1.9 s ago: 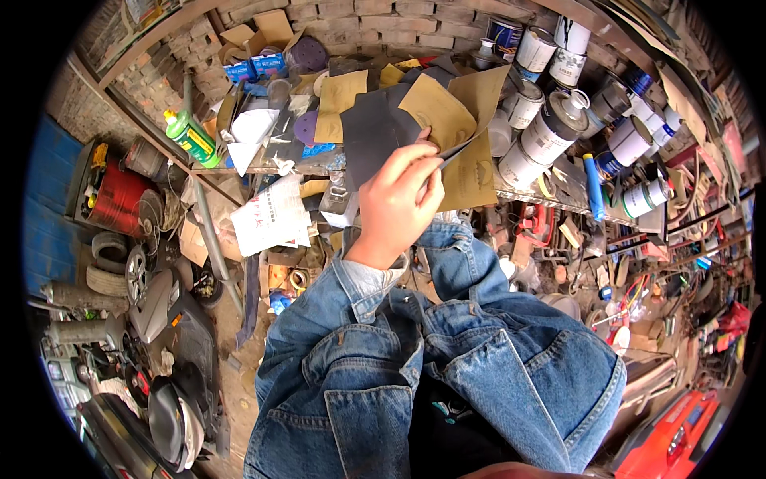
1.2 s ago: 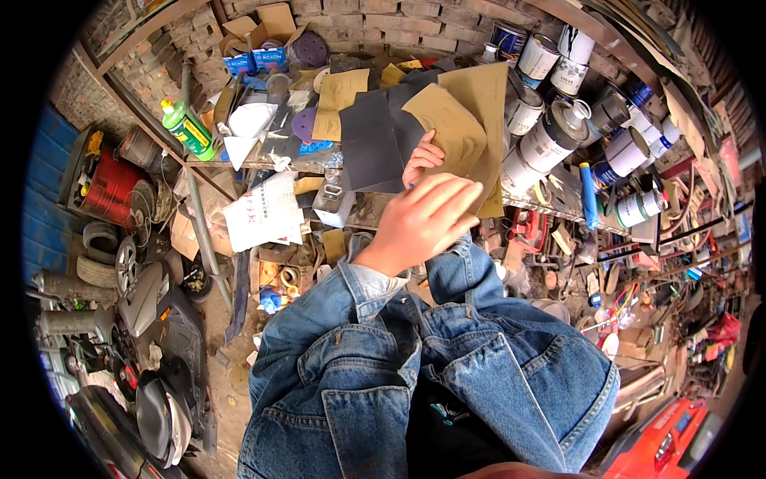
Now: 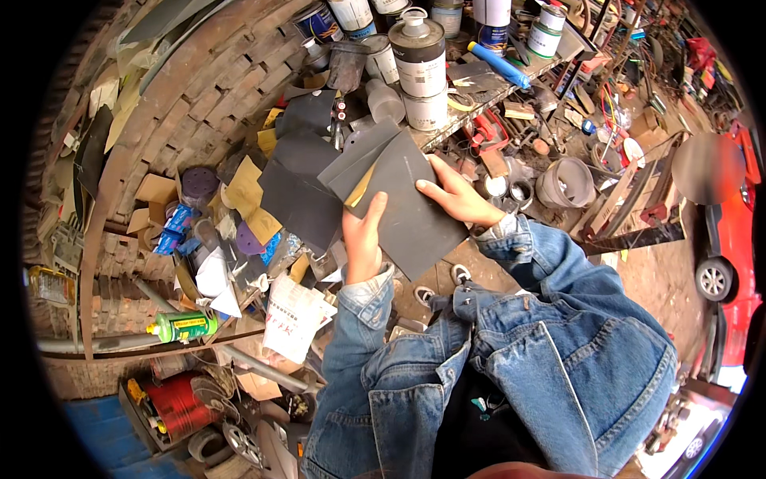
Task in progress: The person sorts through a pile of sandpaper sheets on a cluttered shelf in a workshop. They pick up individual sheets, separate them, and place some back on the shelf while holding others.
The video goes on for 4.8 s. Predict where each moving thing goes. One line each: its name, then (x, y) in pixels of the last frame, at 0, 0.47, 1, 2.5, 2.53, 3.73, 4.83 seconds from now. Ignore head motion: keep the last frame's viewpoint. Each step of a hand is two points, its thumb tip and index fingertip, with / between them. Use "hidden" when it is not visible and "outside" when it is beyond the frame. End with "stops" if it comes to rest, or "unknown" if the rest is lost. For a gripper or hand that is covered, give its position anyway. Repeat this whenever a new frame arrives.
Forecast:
bunch of dark gray, yellow-backed sandpaper sheets: (395, 201) (456, 176) (571, 168) (652, 202) (647, 200) (585, 143) (588, 140)
left hand: (379, 194)/(370, 177) (422, 161)/(416, 149) (548, 150)/(542, 141) (631, 169)/(645, 190) (630, 171)/(642, 190) (555, 127)/(548, 113) (546, 116)/(524, 95)
right hand: (419, 184)/(413, 162) (519, 185)/(498, 166) (590, 204)/(587, 192) (649, 241)/(646, 236) (648, 240)/(646, 234) (602, 169)/(592, 162) (595, 170)/(594, 159)

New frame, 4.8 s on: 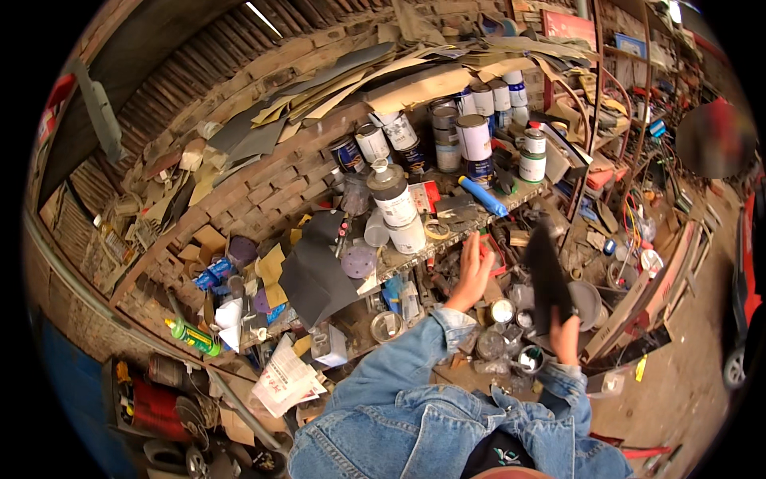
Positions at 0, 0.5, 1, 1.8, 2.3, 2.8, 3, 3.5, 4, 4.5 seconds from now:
bunch of dark gray, yellow-backed sandpaper sheets: (548, 278) (548, 305) (537, 316) (549, 263) (577, 279) (579, 304) (561, 296) (552, 263) (536, 264) (575, 243)
dark gray sandpaper sheet with yellow back: (335, 68) (335, 68) (383, 68) hidden hidden hidden hidden hidden (270, 86) (270, 86)
left hand: (490, 256)/(476, 234) (411, 145)/(410, 130) (384, 88)/(378, 71) (391, 89)/(397, 64) (374, 77)/(382, 58) (371, 89)/(373, 81) (381, 90)/(384, 81) (461, 139)/(465, 100) (511, 240)/(521, 194) (465, 41)/(466, 21)
right hand: (549, 311)/(553, 299) (555, 327)/(561, 312) (544, 338)/(547, 326) (561, 310)/(564, 283) (576, 320)/(591, 296) (586, 344)/(591, 320) (571, 338)/(575, 315) (568, 308)/(568, 282) (555, 307)/(557, 285) (584, 284)/(587, 268)

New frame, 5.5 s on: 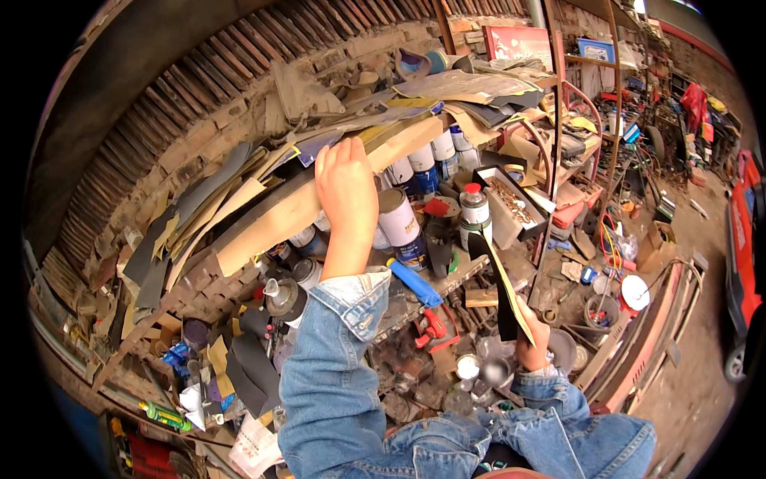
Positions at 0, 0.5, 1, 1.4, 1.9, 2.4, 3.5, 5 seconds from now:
bunch of dark gray, yellow-backed sandpaper sheets: (503, 287) (506, 263) (502, 251) (500, 256) (493, 271) (494, 300) (461, 317) (400, 343)
blue sandpaper wrapper with yellow label: (353, 126) (353, 126) (353, 126) (353, 126) (403, 114) (399, 114) (299, 156) (299, 156)
left hand: (358, 158)/(356, 138) (362, 163)/(353, 142) (365, 163)/(357, 142) (376, 166)/(354, 141) (376, 149)/(352, 158) (365, 131)/(346, 140) (251, 242)/(242, 222) (180, 253)/(167, 222)
right hand: (523, 318)/(520, 297) (523, 294)/(522, 276) (516, 284)/(515, 266) (517, 290)/(517, 272) (510, 300)/(509, 280) (514, 331)/(512, 309) (486, 339)/(480, 322) (432, 368)/(420, 349)

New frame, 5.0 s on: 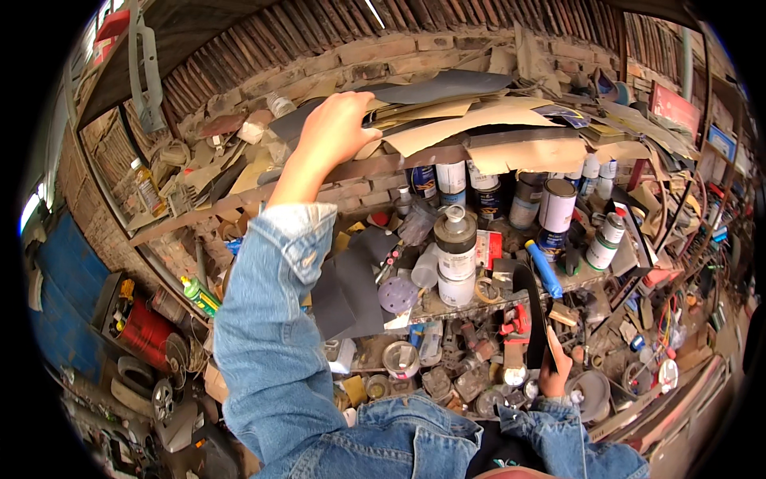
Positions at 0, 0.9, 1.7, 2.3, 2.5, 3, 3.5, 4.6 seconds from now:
bunch of dark gray, yellow-backed sandpaper sheets: (534, 317) (552, 314) (560, 317) (555, 312) (554, 311) (555, 312) (556, 313) (425, 309)
yellow-backed sandpaper sheet: hidden hidden hidden (444, 72) (425, 67) (420, 65) (424, 77) (378, 227)
dark gray sandpaper sheet with yellow back: (437, 86) (415, 57) (447, 58) (440, 47) (419, 33) (411, 30) hidden hidden
left hand: (374, 134)/(369, 97) (374, 65)/(374, 65) (407, 82)/(433, 61) (408, 77)/(405, 74) (385, 68)/(382, 66) (376, 65)/(372, 65) (380, 70)/(376, 73) (132, 260)/(118, 247)
right hand: (549, 351)/(551, 329) (562, 350)/(565, 328) (567, 351)/(574, 330) (562, 346)/(570, 325) (564, 344)/(568, 325) (563, 348)/(570, 324) (562, 352)/(567, 330) (446, 330)/(443, 323)

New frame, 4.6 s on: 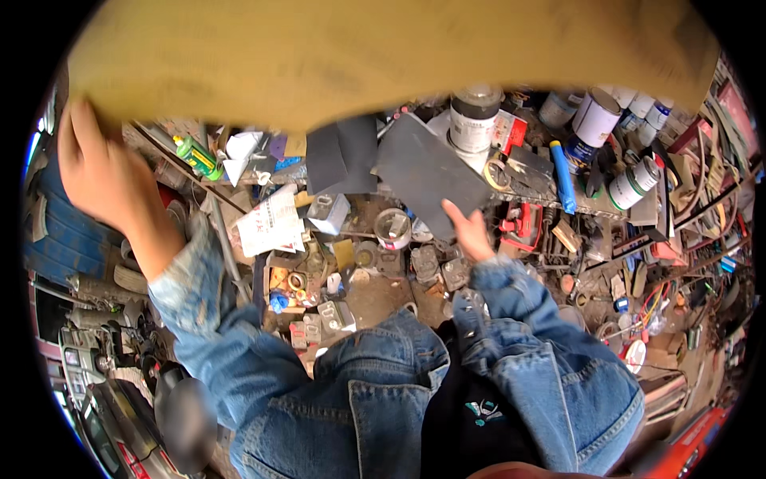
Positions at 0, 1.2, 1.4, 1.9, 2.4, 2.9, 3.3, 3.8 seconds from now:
yellow-backed sandpaper sheet: (383, 54) (496, 166) (594, 215) (629, 250) (619, 255) (619, 253) (614, 243) (614, 241)
stack of yellow sandpaper sheets: (667, 65) (667, 65) (667, 65) (667, 65) (667, 65) (676, 66) (672, 37) (669, 37)
left hand: (91, 103)/(83, 98) (359, 110)/(376, 92) (568, 136)/(592, 129) (673, 193)/(686, 187) (649, 69)/(650, 41) (651, 58)/(644, 38) (656, 7)/outside (653, 3)/outside
right hand: (446, 204)/(445, 197) (552, 210)/(504, 199) (590, 297)/(594, 252) (621, 303)/(623, 294) (621, 319)/(621, 312) (624, 318)/(623, 311) (620, 310)/(619, 303) (620, 306)/(617, 302)

